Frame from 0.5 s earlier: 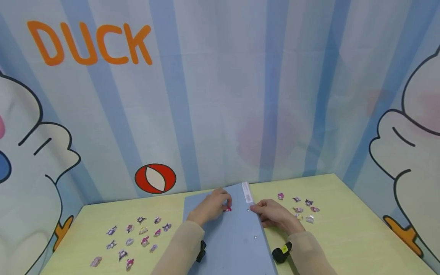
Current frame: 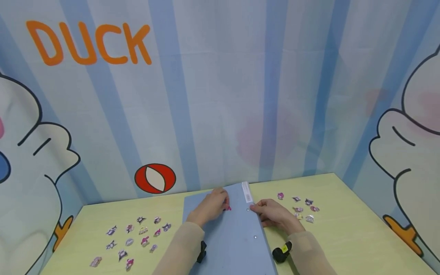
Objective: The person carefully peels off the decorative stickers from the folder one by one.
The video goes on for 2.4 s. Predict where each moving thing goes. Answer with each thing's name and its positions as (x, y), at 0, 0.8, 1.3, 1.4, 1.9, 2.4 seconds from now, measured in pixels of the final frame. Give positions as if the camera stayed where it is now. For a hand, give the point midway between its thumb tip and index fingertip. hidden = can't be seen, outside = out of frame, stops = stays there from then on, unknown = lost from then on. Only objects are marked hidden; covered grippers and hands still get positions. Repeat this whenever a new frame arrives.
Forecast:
small pink cartoon sticker: (228, 209) (223, 205) (206, 206) (201, 206) (172, 209) (136, 215)
left hand: (226, 200) (220, 198) (204, 199) (200, 199) (174, 202) (140, 208)

